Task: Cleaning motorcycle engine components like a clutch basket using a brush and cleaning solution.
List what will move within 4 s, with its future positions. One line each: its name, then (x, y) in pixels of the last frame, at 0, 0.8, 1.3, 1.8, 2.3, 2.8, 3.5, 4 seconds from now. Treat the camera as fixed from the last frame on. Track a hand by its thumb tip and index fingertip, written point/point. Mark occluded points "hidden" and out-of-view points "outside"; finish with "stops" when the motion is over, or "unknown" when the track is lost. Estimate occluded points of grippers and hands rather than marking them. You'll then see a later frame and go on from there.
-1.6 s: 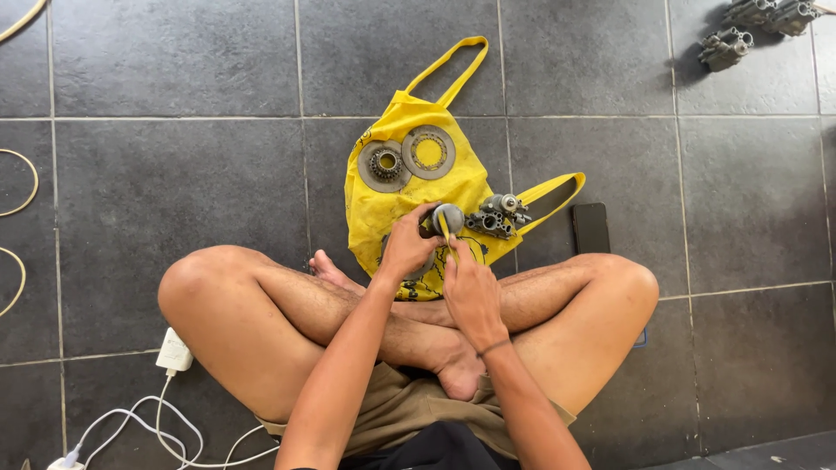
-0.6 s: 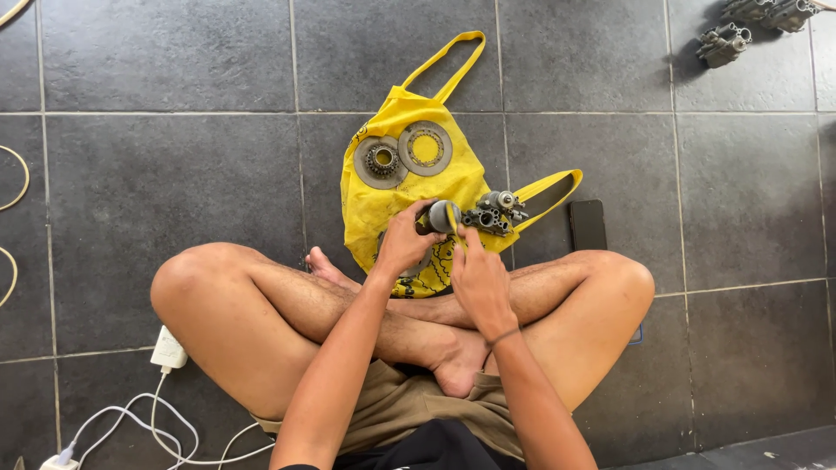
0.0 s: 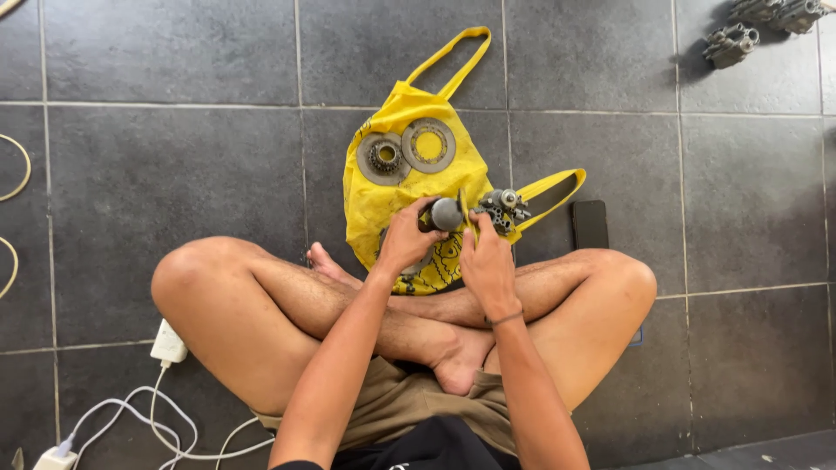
yellow toothbrush: (466, 217) (479, 237) (465, 249) (465, 215) (460, 211) (458, 214) (448, 235) (446, 240)
left hand: (446, 229)/(437, 194) (455, 238)/(428, 214) (450, 234)/(428, 203) (445, 230)/(436, 196) stops
right hand: (474, 228)/(468, 219) (485, 259)/(482, 244) (469, 269)/(466, 257) (470, 226)/(464, 217) (465, 224)/(459, 213) (461, 231)/(458, 218) (453, 258)/(451, 246) (452, 264)/(450, 253)

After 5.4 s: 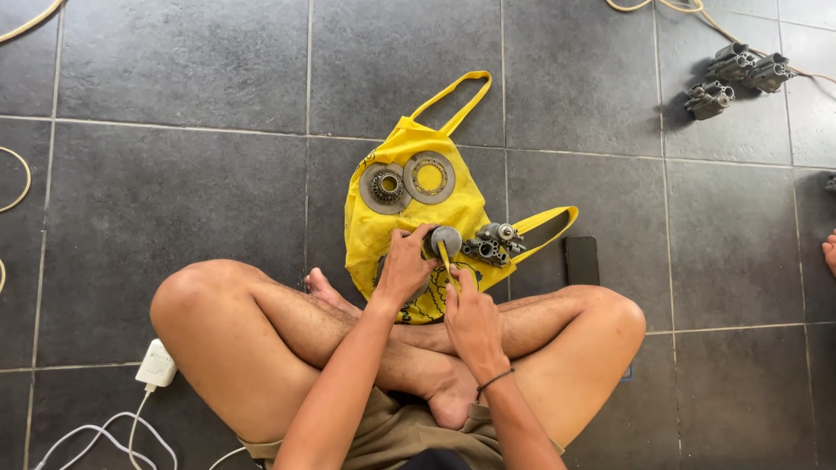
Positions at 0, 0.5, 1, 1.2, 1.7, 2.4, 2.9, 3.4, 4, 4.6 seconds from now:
grey metal piston: (443, 242) (442, 245) (441, 243) (441, 242) (445, 241) (445, 240) (440, 242) (372, 236) (388, 225) (449, 194)
yellow toothbrush: (447, 261) (460, 254) (460, 253) (460, 253) (464, 262) (467, 247) (490, 254) hidden hidden hidden
yellow cloth tote bag: (415, 215) (415, 215) (415, 215) (415, 215) (415, 215) (415, 215) (415, 215) (415, 215) (424, 226) (395, 227)
left hand: (438, 258)/(431, 228) (446, 261)/(435, 232) (448, 260)/(433, 230) (448, 259)/(434, 231) (450, 259)/(436, 231) (447, 260)/(434, 231) (450, 258)/(433, 231) (403, 247)/(368, 221) (412, 233)/(389, 212) (455, 216)/(435, 189)
right hand: (451, 286)/(451, 274) (466, 271)/(462, 262) (466, 267)/(463, 258) (465, 272)/(462, 263) (470, 283)/(466, 274) (472, 263)/(468, 258) (493, 273)/(489, 264) (453, 257)/(452, 243) (463, 204)/(472, 205) (472, 199)/(469, 192)

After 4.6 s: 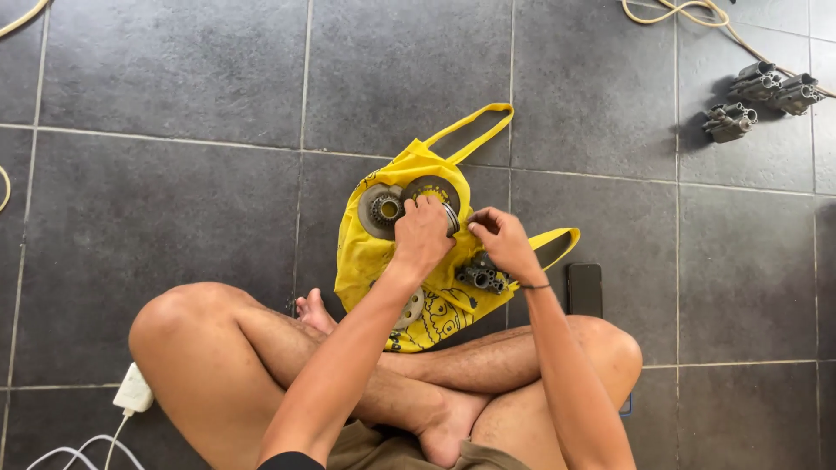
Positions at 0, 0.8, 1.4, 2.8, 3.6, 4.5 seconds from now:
grey metal piston: (447, 218) (456, 232) (454, 236) (446, 238) (447, 229) (452, 243)
yellow cloth tote bag: (389, 251) (402, 244) (408, 245) (417, 248) (428, 257) (434, 260)
left hand: (452, 241)/(432, 212) (444, 248)/(441, 221) (442, 245)/(439, 223) (448, 254)/(442, 225) (449, 242)/(435, 221) (447, 262)/(445, 233)
right hand: (470, 226)/(467, 219) (483, 240)/(465, 215) (484, 246)/(470, 227) (477, 250)/(469, 236) (484, 262)/(474, 247) (478, 259)/(469, 248)

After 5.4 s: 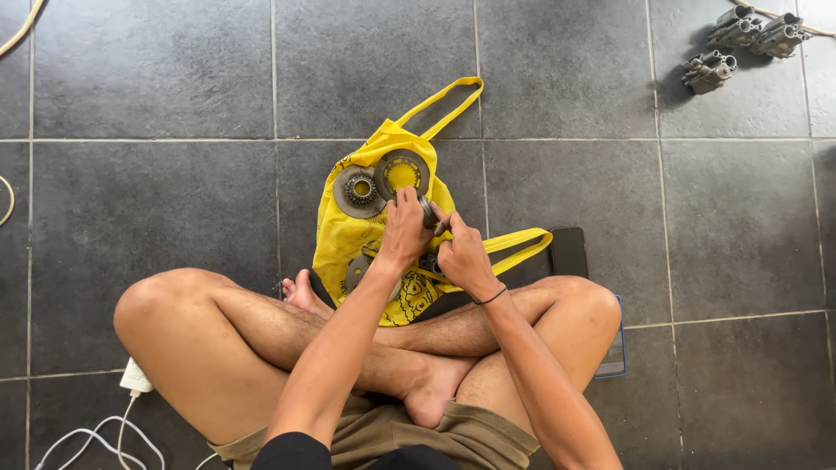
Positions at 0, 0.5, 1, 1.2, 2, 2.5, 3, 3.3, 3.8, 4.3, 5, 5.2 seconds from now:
grey metal piston: (427, 213) (414, 209) (381, 236) (374, 240) (389, 231) (398, 237) (413, 254) (412, 245) (416, 243) (412, 250) stops
yellow toothbrush: hidden hidden hidden hidden (437, 237) (465, 256) (442, 272) (439, 276) (470, 269) (426, 273) (419, 266) (423, 251)
yellow cloth tote bag: (374, 231) (358, 235) (389, 218) stops
left hand: (435, 226)/(417, 202) (428, 222)/(407, 199) (406, 257)/(386, 214) (401, 262)/(379, 217) (412, 249)/(390, 214) (410, 252)/(400, 218) (420, 271)/(410, 234) (415, 261)/(407, 223) (418, 268)/(411, 218) (413, 266)/(407, 232) (411, 267)/(400, 240) (415, 270)/(401, 238)
right hand: (449, 243)/(440, 238) (450, 245)/(442, 236) (427, 270)/(435, 249) (426, 273)/(433, 254) (446, 252)/(451, 254) (466, 279)/(470, 261) (451, 293)/(450, 269) (447, 307)/(446, 272) (466, 284)/(474, 267) (434, 303)/(431, 272) (425, 294)/(423, 263) (431, 275)/(430, 245)

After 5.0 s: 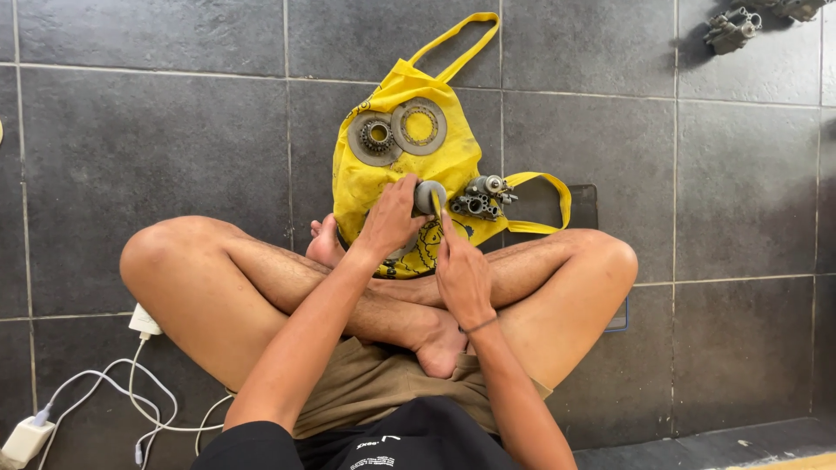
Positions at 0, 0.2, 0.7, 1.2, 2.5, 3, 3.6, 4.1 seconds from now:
yellow toothbrush: (439, 213) (443, 198) (444, 189) (612, 159) (440, 207) (439, 213) (436, 208) (433, 207)
black smartphone: (581, 206) (581, 206) (581, 206) (581, 191) (578, 158) stops
left hand: (429, 216)/(418, 187) (433, 218)/(420, 185) (434, 214)/(429, 174) stops
right hand: (445, 241)/(443, 211) (451, 222)/(450, 192) (453, 216)/(452, 188) (594, 197)/(624, 180) (451, 235)/(444, 210) (451, 247)/(444, 218) (437, 227)/(435, 219) (435, 223)/(434, 222)

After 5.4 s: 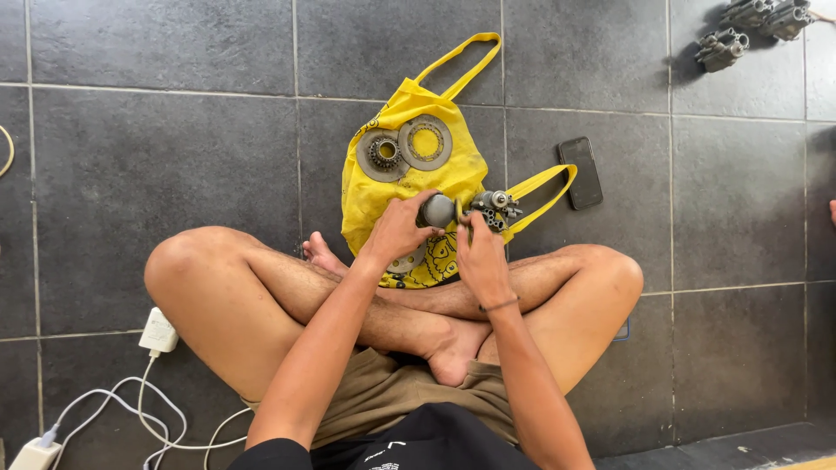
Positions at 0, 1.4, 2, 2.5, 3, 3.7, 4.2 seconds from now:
yellow toothbrush: (461, 215) (461, 198) (456, 201) (456, 207) (455, 221) (455, 195) (453, 194)
left hand: (443, 229)/(436, 190) (448, 224)/(442, 187) (450, 225)/(443, 188) (450, 224)/(442, 186) (309, 241)/(277, 212) (146, 353)/(198, 332) (154, 352)/(196, 334)
right hand: (463, 226)/(457, 226) (465, 199)/(466, 201) (461, 204)/(461, 207) (458, 211)/(460, 213) (456, 223)/(459, 225) (460, 203)/(462, 201) (456, 200)/(460, 198)

